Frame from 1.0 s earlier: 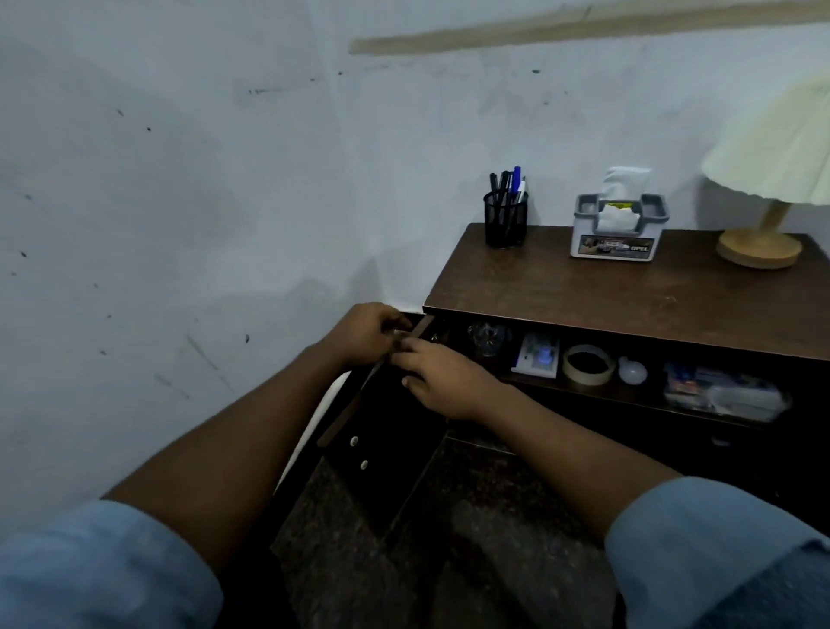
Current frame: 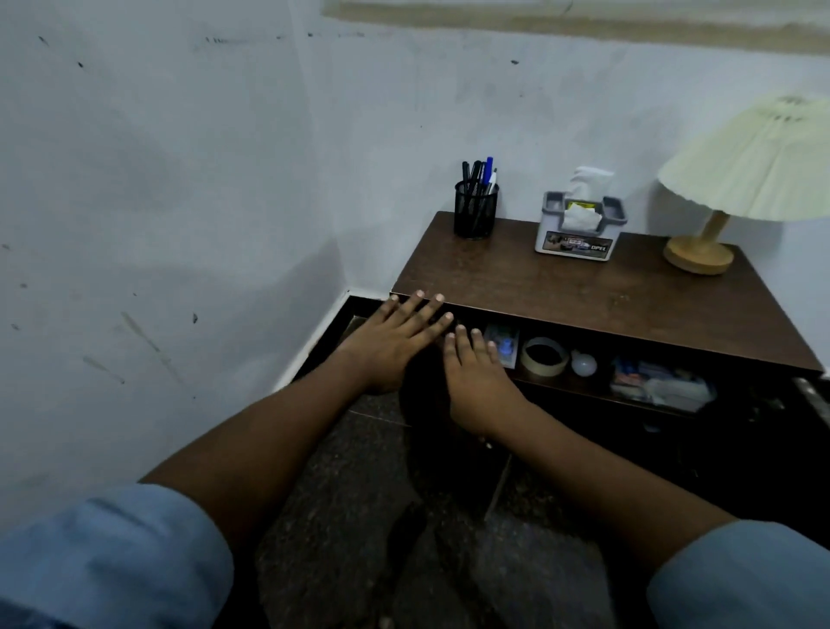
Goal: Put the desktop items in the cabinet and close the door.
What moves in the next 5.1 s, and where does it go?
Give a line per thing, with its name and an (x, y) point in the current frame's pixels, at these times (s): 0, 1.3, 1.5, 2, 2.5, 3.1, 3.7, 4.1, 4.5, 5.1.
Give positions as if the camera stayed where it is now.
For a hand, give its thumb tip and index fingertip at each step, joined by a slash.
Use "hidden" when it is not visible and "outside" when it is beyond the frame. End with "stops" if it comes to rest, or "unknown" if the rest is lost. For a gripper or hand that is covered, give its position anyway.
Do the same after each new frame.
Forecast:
dark wooden cabinet door with metal handle: (444, 409) (469, 370) stops
dark wooden cabinet door with metal handle: (798, 473) (798, 473) (798, 473) (798, 473) outside (797, 551) (676, 458) (674, 424) (664, 415) (661, 407)
left hand: (405, 358)/(442, 312) (535, 348)/(541, 290) (533, 339)/(542, 289) (569, 366)/(579, 306) (825, 490)/(829, 408) outside/(820, 435) (658, 405)/(676, 389) (606, 376)/(631, 335) (585, 375)/(599, 306) (572, 348)/(589, 301)
right hand: (454, 389)/(451, 328) (558, 356)/(572, 294) (565, 350)/(572, 297) (588, 362)/(606, 305) outside (811, 478)/(818, 489) (689, 389)/(702, 375) (646, 390)/(655, 328) (606, 369)/(620, 309) (611, 355)/(614, 311)

